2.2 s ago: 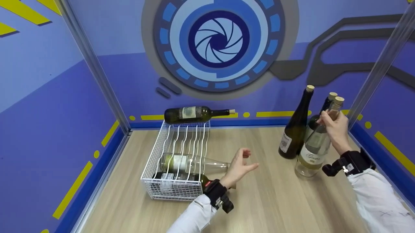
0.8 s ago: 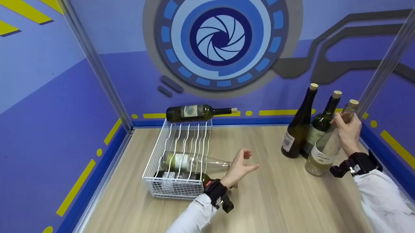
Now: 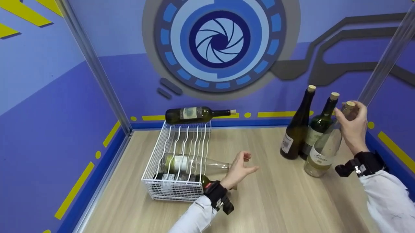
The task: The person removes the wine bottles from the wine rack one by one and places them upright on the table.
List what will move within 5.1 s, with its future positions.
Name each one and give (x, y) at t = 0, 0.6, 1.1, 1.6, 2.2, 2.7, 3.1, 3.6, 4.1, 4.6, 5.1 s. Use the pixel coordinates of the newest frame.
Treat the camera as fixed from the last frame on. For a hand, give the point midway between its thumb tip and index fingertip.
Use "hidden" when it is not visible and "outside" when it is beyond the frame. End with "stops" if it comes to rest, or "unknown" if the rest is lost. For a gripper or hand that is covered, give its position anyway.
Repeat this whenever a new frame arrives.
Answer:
dark green wine bottle: (196, 115) (196, 115) (196, 115) (196, 115) (196, 115) (196, 114) (196, 114) (196, 114) (196, 114) (197, 113) (206, 117)
left hand: (257, 163) (257, 162) (247, 143) (210, 121) (198, 116) (198, 112) (198, 113) (198, 111) (198, 111) (201, 114) (210, 121)
right hand: (344, 109) (318, 107) (272, 144) (261, 166) (259, 171) (258, 174) (259, 176) (259, 178) (260, 179) (260, 175) (259, 171)

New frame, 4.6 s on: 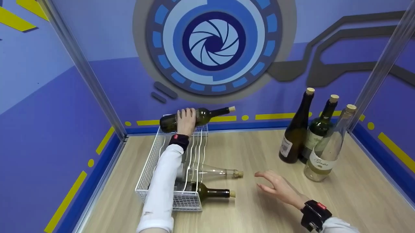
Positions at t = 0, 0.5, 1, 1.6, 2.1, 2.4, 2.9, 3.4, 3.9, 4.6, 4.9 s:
dark green wine bottle: (193, 118) (201, 122) (213, 117) (226, 120) (233, 133) (237, 141) (241, 150) (245, 153) (246, 155) (252, 157) (253, 157)
left hand: (197, 119) (206, 126) (215, 123) (228, 126) (236, 137) (241, 144) (245, 152) (248, 156) (249, 157) (254, 161) (256, 161)
right hand: (259, 182) (257, 178) (258, 170) (262, 165) (264, 161) (264, 157) (264, 150) (262, 134) (257, 119) (246, 122) (249, 124)

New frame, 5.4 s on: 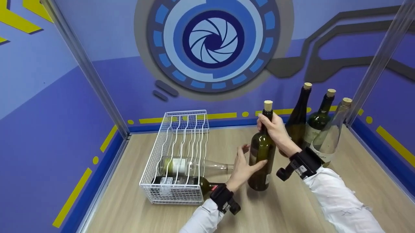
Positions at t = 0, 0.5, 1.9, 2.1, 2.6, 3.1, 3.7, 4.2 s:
dark green wine bottle: (263, 151) (283, 147) (303, 146) stops
left hand: (258, 154) (256, 156) (256, 160) (256, 160) (256, 160) (256, 160) (251, 154) (241, 144)
right hand: (261, 120) (284, 118) (307, 120) (307, 120) (307, 120) (318, 103) (272, 126) (250, 151)

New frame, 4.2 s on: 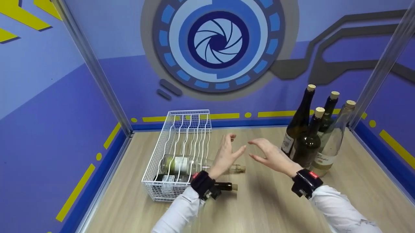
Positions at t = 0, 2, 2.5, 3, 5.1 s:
clear wine bottle with yellow-green label: (194, 165) (194, 165) (194, 165) (195, 166) (205, 163)
right hand: (252, 151) (242, 161) (231, 166) (224, 169) (234, 166)

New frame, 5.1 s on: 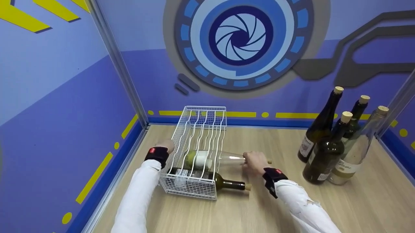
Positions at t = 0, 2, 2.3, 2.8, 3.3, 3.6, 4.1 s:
clear wine bottle with yellow-green label: (218, 160) (262, 150) (270, 148) (275, 146) stops
right hand: (248, 165) (292, 141) (299, 136) (304, 131) (302, 129) stops

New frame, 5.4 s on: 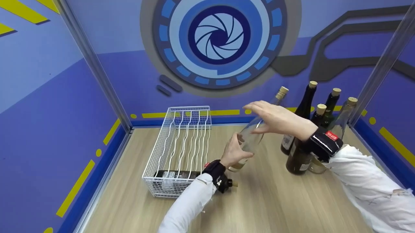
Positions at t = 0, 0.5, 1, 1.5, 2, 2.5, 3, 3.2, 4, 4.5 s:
clear wine bottle with yellow-green label: (252, 136) (247, 132) (251, 135) (256, 138) (258, 139) (261, 139) (275, 142) (283, 145) (322, 160) (334, 162)
left hand: (250, 148) (250, 144) (255, 147) (260, 151) (261, 153) (262, 152) (258, 146) (255, 145) (253, 147) (253, 148)
right hand: (250, 123) (260, 100) (267, 94) (254, 98) (254, 102) (261, 103) (277, 109) (287, 114) (330, 130) (344, 132)

